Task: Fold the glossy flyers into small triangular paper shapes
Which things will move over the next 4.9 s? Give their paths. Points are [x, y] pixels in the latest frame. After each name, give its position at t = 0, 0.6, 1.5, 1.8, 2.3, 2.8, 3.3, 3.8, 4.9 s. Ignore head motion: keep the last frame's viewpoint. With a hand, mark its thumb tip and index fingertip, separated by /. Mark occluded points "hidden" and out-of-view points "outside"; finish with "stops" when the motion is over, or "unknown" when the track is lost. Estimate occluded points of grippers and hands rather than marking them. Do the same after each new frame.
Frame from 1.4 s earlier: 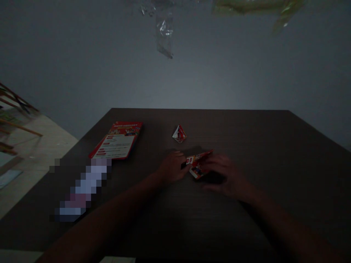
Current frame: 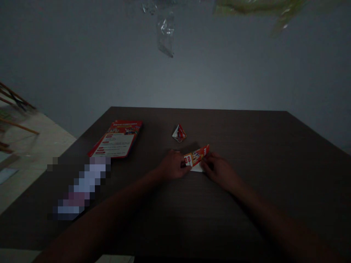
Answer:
red and white glossy flyer sheet: [197, 159] [197, 159] [201, 158] [202, 157] stops
left hand: [191, 168]/[184, 168] [189, 168]/[183, 169] [203, 188]/[202, 174] [201, 188]/[200, 168] [208, 190]/[203, 169] [212, 193]/[204, 171] [213, 193]/[205, 172] [204, 187]/[198, 170] [204, 187]/[203, 170]
right hand: [203, 163]/[202, 167] [203, 162]/[203, 166] [205, 165]/[207, 170] [208, 165]/[208, 168] stops

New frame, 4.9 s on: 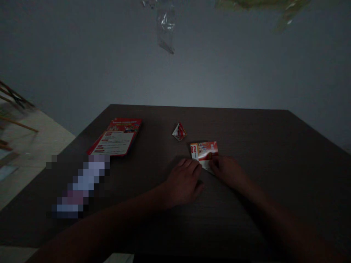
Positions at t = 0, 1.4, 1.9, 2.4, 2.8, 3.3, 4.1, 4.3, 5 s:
red and white glossy flyer sheet: [204, 155] [205, 155] [204, 155] [205, 155] [207, 158] [207, 158] [203, 154] [203, 156] [202, 170]
left hand: [205, 186]/[204, 169] [205, 186]/[201, 168] [207, 190]/[206, 171] [202, 184]/[201, 169] [202, 185]/[201, 168] [202, 185]/[201, 168] [190, 155]/[188, 145] [188, 156]/[188, 149] [188, 173]/[192, 169]
right hand: [211, 161]/[211, 168] [211, 163]/[212, 169] [210, 162]/[212, 168] [208, 170]/[214, 171] [220, 178]/[225, 176] [215, 169]/[217, 157] [215, 157]/[217, 159] [217, 161]/[215, 159] [216, 171]/[206, 169]

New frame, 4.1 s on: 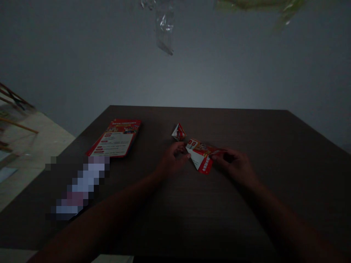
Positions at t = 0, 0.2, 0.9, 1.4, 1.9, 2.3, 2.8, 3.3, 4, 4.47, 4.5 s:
red and white glossy flyer sheet: [202, 155] [202, 157] [201, 171] [201, 168] [201, 161] stops
left hand: [189, 156]/[187, 146] [187, 156]/[187, 150] [187, 173]/[191, 169] [187, 172]/[191, 167] [192, 165]/[189, 165] stops
right hand: [214, 158]/[216, 160] [216, 161]/[214, 159] [215, 171]/[205, 170] [215, 174]/[205, 171] [209, 168]/[207, 166] [209, 166]/[211, 167] [209, 164]/[212, 167] [208, 166]/[208, 157] [197, 174]/[195, 168] [205, 173]/[208, 176] [206, 173]/[209, 176]

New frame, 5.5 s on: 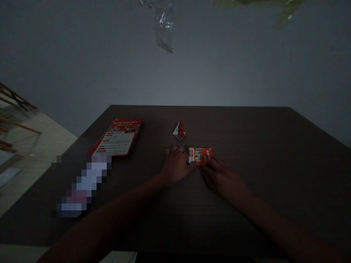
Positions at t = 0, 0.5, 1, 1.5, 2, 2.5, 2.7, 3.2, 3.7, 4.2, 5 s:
red and white glossy flyer sheet: [201, 156] [200, 156] [200, 157] [201, 157] [200, 164] [196, 164] [196, 162] stops
left hand: [199, 164]/[187, 165] [191, 164]/[187, 165] [185, 162]/[185, 159] [196, 167]/[196, 164] [194, 168]/[195, 162] [191, 165]/[193, 161] [190, 168]/[194, 163] [188, 170]/[195, 165] [190, 172]/[195, 166] stops
right hand: [205, 173]/[203, 171] [206, 173]/[203, 171] [206, 173]/[203, 172] [207, 168]/[206, 153] [211, 170]/[205, 165] [204, 183]/[198, 177] [205, 183]/[198, 178] [202, 171]/[200, 173] [201, 164]/[202, 170] stops

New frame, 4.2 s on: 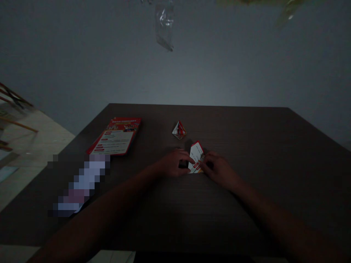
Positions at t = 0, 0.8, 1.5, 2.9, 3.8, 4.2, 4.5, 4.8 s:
left hand: [190, 173]/[195, 165] [189, 173]/[195, 167] [189, 174]/[197, 169] [188, 174]/[196, 168] [201, 174]/[195, 167] [191, 173]/[192, 165] [186, 172]/[188, 165] [185, 171]/[191, 165]
right hand: [202, 164]/[203, 169] [202, 164]/[204, 168] [202, 164]/[204, 169] [202, 181]/[203, 181] [204, 172]/[209, 174] [205, 172]/[209, 174] [206, 172]/[210, 174] [205, 171]/[209, 171]

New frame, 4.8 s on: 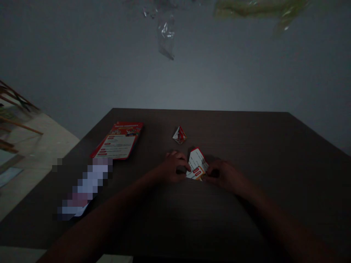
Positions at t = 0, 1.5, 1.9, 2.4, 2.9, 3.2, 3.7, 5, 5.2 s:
red and white glossy flyer sheet: [197, 165] [196, 177] [198, 176] [198, 177] [198, 177] [198, 176] [198, 176] stops
left hand: [185, 177]/[191, 171] [188, 184]/[198, 174] [192, 191]/[199, 174] [194, 191]/[200, 178] [193, 192]/[200, 178] [192, 186]/[198, 179] [194, 188]/[196, 180] [199, 178]/[194, 177] [199, 177]/[193, 176]
right hand: [204, 177]/[209, 177] [209, 192]/[200, 174] [210, 189]/[203, 178] [208, 190]/[202, 179] [208, 192]/[201, 179] [207, 188]/[202, 179] [209, 189]/[204, 184] [202, 177]/[203, 175] [203, 177]/[204, 174]

